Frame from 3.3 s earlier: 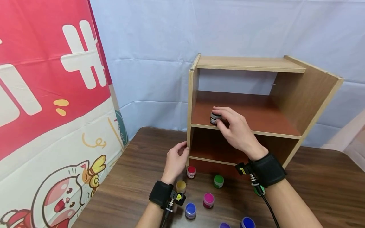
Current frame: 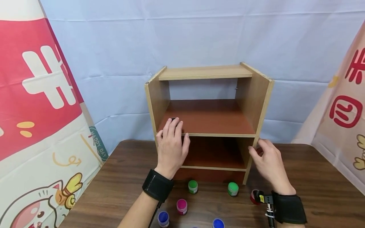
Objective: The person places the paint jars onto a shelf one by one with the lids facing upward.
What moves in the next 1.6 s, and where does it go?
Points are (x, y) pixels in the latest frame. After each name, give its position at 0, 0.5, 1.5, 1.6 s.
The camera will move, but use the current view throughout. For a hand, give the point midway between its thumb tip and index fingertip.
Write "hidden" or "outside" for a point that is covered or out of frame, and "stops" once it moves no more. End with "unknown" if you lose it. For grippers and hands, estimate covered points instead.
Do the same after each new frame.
black paint jar: (173, 123) (165, 123) hidden hidden
left hand: (189, 128) (180, 127) stops

